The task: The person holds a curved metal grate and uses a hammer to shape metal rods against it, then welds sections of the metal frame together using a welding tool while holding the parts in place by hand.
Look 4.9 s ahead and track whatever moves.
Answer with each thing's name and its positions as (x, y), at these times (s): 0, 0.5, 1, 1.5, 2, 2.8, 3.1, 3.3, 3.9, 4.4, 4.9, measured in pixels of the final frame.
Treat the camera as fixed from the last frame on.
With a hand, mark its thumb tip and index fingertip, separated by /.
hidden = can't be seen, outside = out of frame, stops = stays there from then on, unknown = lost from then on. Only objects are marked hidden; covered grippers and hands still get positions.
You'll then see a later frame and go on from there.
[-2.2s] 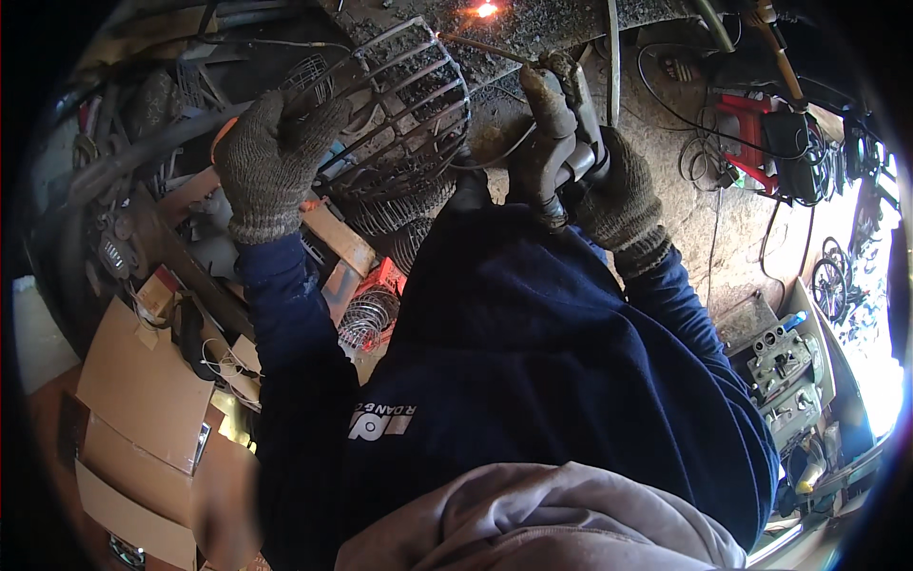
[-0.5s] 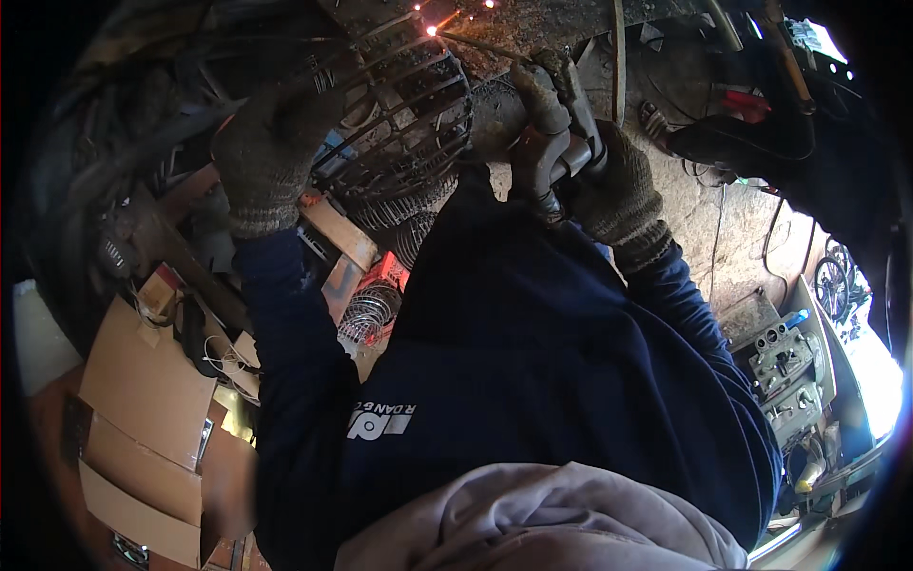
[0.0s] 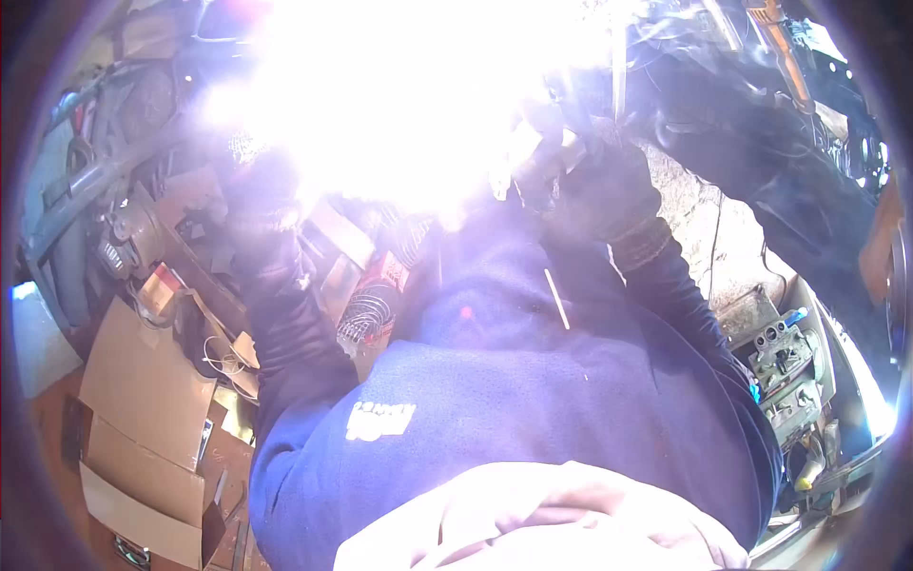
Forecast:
welding electrode holder with rod: (549, 131) (566, 114) (554, 130) (553, 123) (559, 119) (542, 118) (539, 115) (537, 116) (534, 120) (528, 121) (551, 114)
left hand: (319, 104)/(296, 88) (311, 105)/(309, 91) (317, 107)/(302, 97) (310, 107)/(295, 97) (324, 111)/(310, 96) (296, 110)/(290, 100) (296, 107)/(295, 93) (291, 109)/(296, 93) (313, 99)/(307, 98) (312, 105)/(291, 106) (303, 113)/(295, 96)
right hand: (546, 172)/(542, 120) (549, 166)/(561, 106) (544, 173)/(546, 115) (556, 170)/(546, 125) (553, 169)/(564, 126) (543, 160)/(537, 109) (553, 159)/(558, 112) (549, 163)/(554, 120) (538, 166)/(549, 129) (517, 169)/(522, 132) (533, 155)/(547, 117)

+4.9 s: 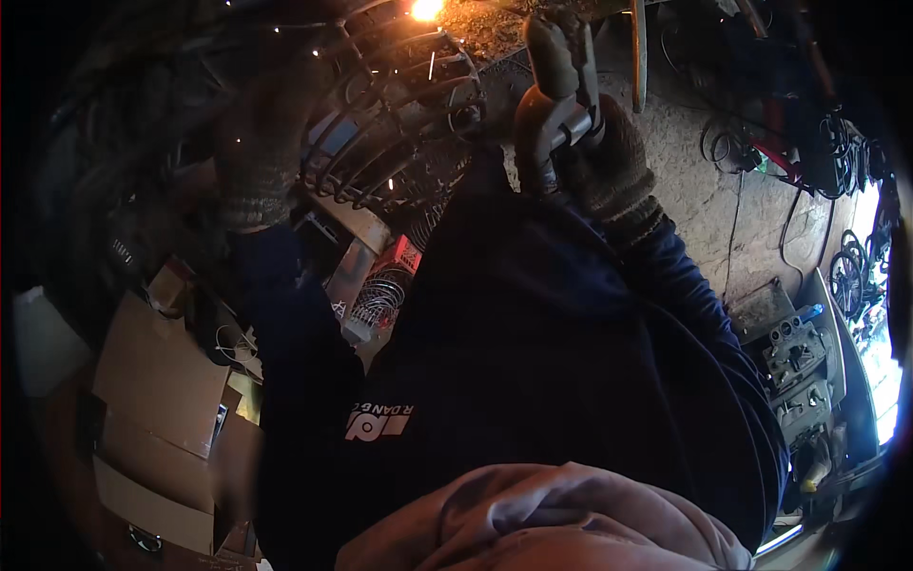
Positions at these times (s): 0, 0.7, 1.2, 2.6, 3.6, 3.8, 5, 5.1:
welding electrode holder with rod: (559, 93) (531, 101) (529, 99) (535, 104) (552, 102) (555, 105) (566, 105) (566, 105)
left hand: (301, 101)/(293, 84) (315, 90)/(294, 85) (296, 93)/(279, 86) (311, 89)/(288, 77) (321, 81)/(305, 74) (323, 77)/(307, 76) (325, 78)/(312, 59) (325, 80)/(312, 62)
right hand: (541, 136)/(555, 96) (522, 154)/(538, 108) (529, 136)/(530, 94) (545, 136)/(550, 104) (545, 148)/(549, 108) (558, 154)/(569, 111) (563, 140)/(573, 110) (563, 142)/(573, 110)

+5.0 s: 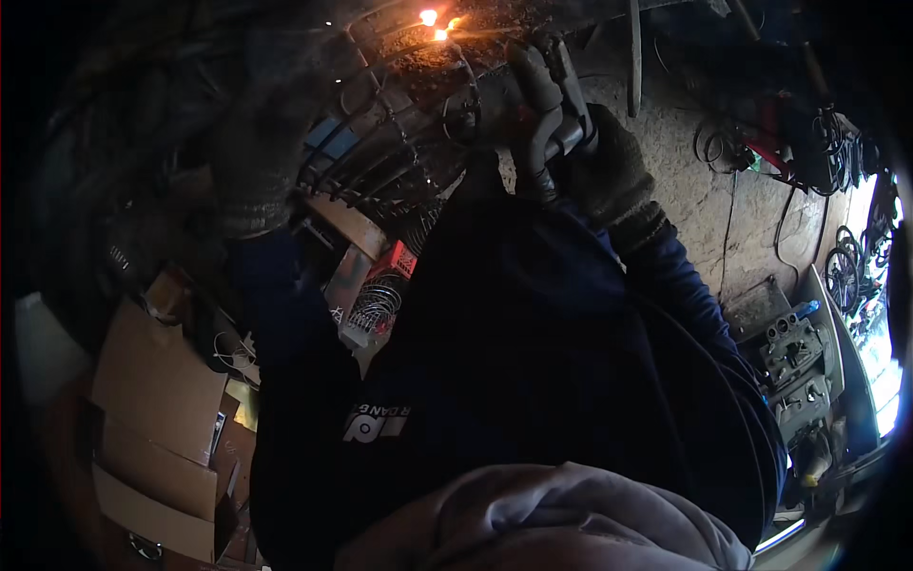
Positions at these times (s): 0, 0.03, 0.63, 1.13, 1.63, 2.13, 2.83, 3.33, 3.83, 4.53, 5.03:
welding electrode holder with rod: (549, 110) (549, 110) (545, 111) (544, 110) (544, 108) (537, 112) (547, 107) (531, 114) stops
left hand: (312, 90)/(299, 71) (312, 92)/(299, 74) (283, 102)/(309, 68) (305, 102)/(288, 94) (318, 79)/(302, 85) (305, 95)/(276, 79) (302, 90)/(303, 76) (311, 79)/(296, 84) (311, 80)/(297, 79) (327, 74)/(303, 68) (325, 64)/(299, 74)
right hand: (546, 146)/(556, 115) (546, 147)/(556, 115) (543, 146)/(544, 120) (534, 152)/(543, 131) (549, 149)/(555, 119) (530, 152)/(537, 113) (554, 140)/(553, 107) (526, 153)/(543, 112) (534, 151)/(544, 112) (536, 149)/(553, 105) (532, 160)/(552, 110)

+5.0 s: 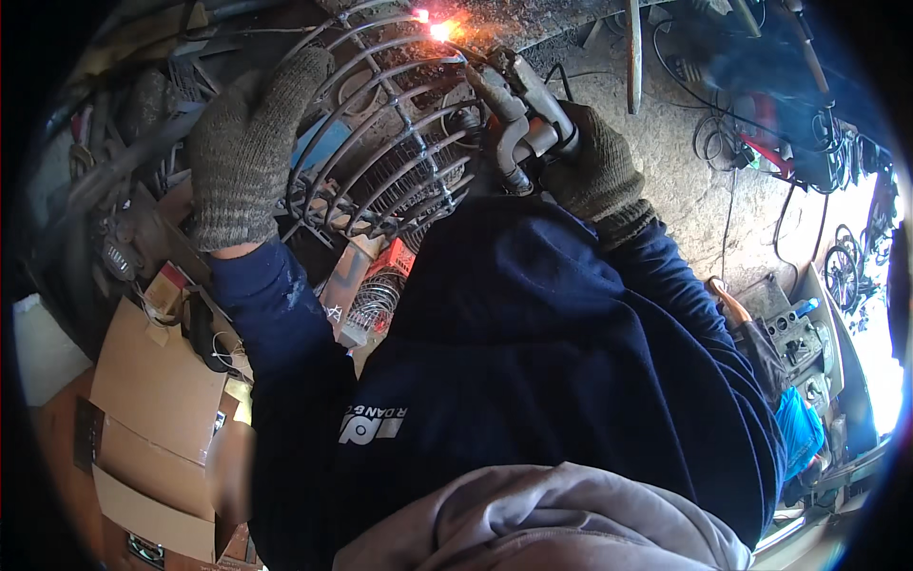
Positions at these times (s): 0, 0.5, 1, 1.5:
left hand: (314, 69)/(292, 77) (316, 74)/(290, 76) (314, 103)/(270, 90) (315, 62)/(296, 76)
right hand: (524, 160)/(544, 109) (517, 163)/(542, 107) (529, 134)/(530, 91) (522, 155)/(542, 101)

